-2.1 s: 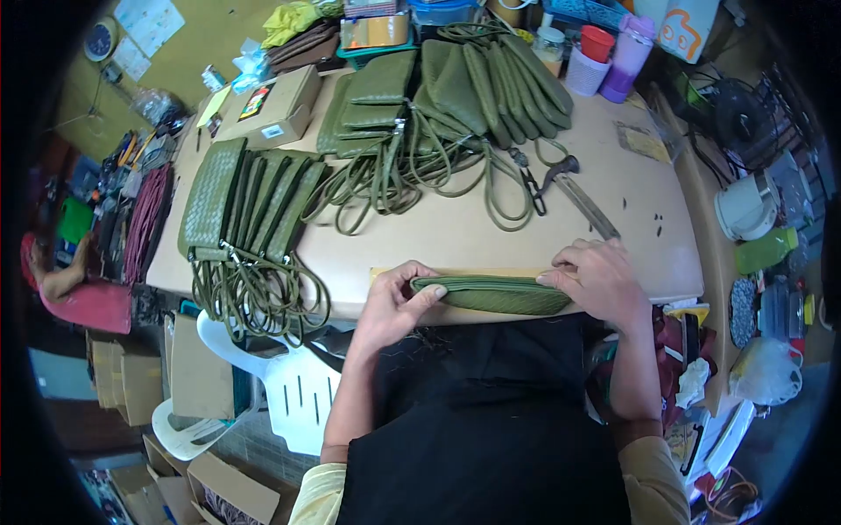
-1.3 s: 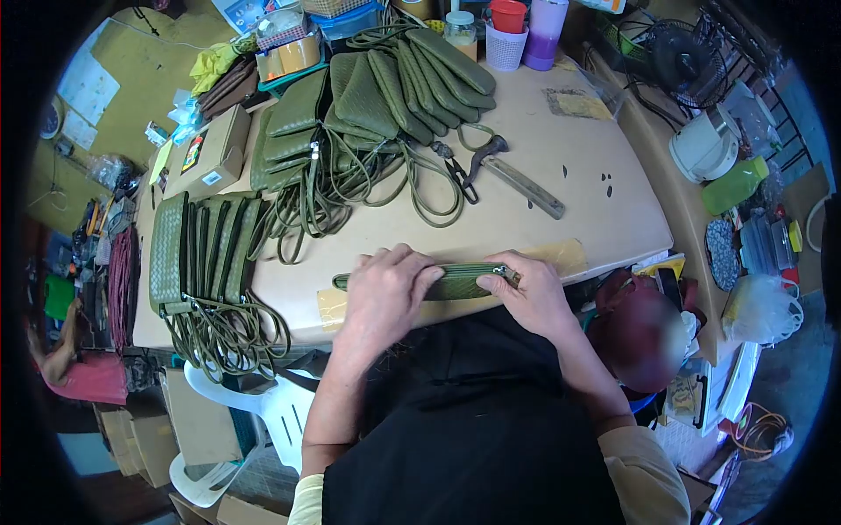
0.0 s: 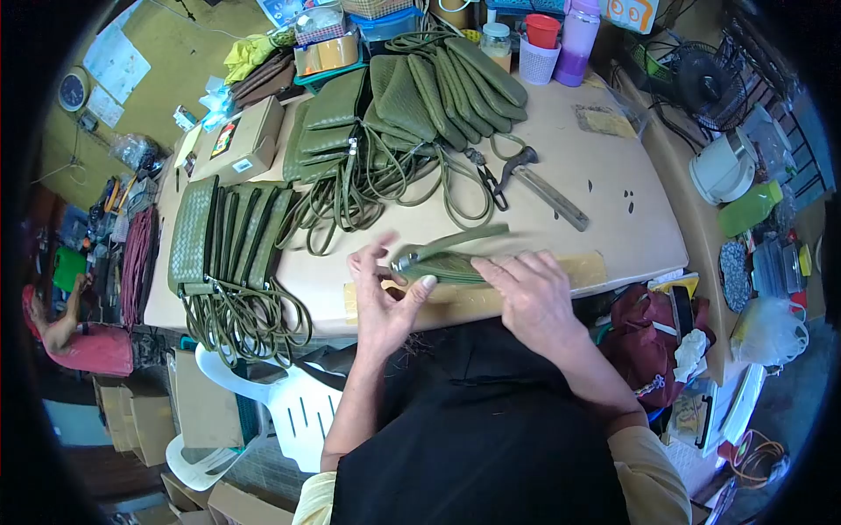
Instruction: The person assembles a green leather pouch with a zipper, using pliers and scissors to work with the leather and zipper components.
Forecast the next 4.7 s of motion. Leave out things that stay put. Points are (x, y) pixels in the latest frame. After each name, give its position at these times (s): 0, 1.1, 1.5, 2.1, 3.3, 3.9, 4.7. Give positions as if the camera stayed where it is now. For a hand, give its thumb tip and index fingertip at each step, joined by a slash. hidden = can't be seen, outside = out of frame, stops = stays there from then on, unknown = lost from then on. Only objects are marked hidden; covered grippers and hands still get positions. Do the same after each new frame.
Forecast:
green woven leather zipper pouch: (460, 268) (480, 277) (486, 279) (488, 279) (495, 275) (500, 284) (492, 287)
small dark rubbing tool: (474, 155) (474, 155) (474, 155) (474, 155) (455, 224) (453, 246) (450, 273)
left hand: (427, 280)/(390, 239) (444, 291)/(440, 269) (443, 280)/(434, 255) (436, 281)/(426, 259) (445, 287)/(431, 265) (449, 290)/(434, 263) (450, 295)/(437, 263)
right hand: (502, 290)/(484, 262) (469, 278)/(482, 271) (458, 277)/(472, 274) (458, 269)/(474, 270) (466, 237)/(449, 220) (454, 271)/(443, 263) (463, 282)/(462, 278)

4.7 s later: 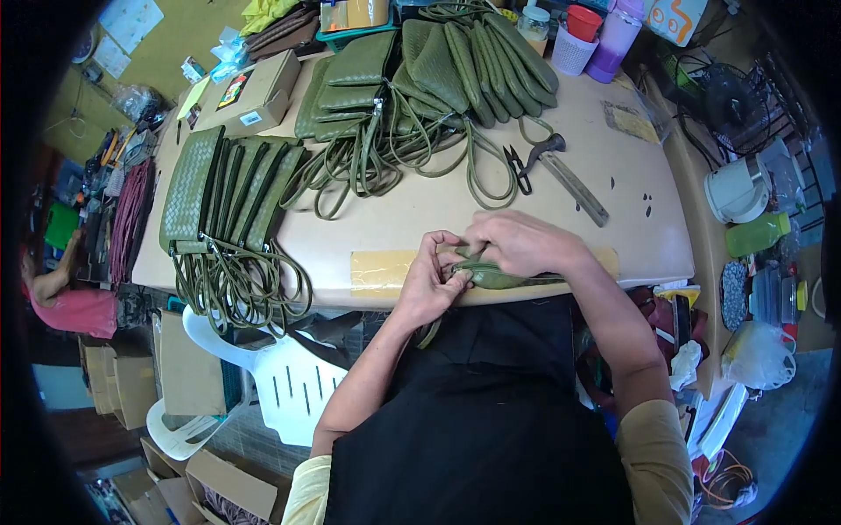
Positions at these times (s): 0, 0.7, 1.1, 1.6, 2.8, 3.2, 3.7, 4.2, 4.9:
green woven leather zipper pouch: (510, 272) (515, 258) (514, 266) (516, 265) (509, 255) (511, 248) stops
small dark rubbing tool: (472, 252) hidden hidden hidden hidden hidden hidden hidden (553, 266)
left hand: (466, 275)/(455, 240) (467, 263)/(463, 248) (466, 268)/(463, 250) (474, 267)/(469, 266) (466, 261)/(461, 262) (464, 256)/(459, 262) (456, 253)/(452, 258) (459, 252)/(454, 257) (501, 303)/(518, 277)
right hand: (484, 264)/(483, 259) (476, 266)/(470, 257) (510, 273)/(505, 267) (556, 269)/(550, 266) (562, 286)/(559, 281) (571, 278)/(566, 273) (597, 272)/(597, 264) (551, 271)/(550, 257) (549, 272)/(547, 260)

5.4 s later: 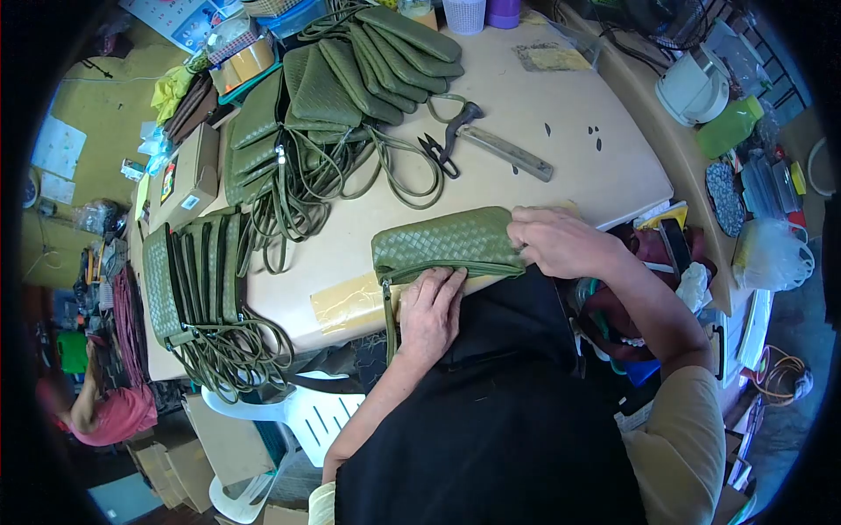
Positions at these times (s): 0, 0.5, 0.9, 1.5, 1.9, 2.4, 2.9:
green woven leather zipper pouch: (447, 245) (443, 245) (442, 246) (443, 250) (445, 254) (446, 251) (421, 271)
left hand: (458, 296)/(464, 272) (443, 302)/(439, 267) (440, 303)/(436, 274) (438, 303)/(436, 276) (438, 348)/(451, 326) (458, 305)/(437, 249) (368, 275)/(364, 263)
right hand: (524, 254)/(520, 249) (480, 268)/(481, 261) (447, 264)/(447, 258) (439, 252)/(440, 245) (441, 190)/(424, 187) (419, 274)/(414, 210) (463, 246)/(478, 205)

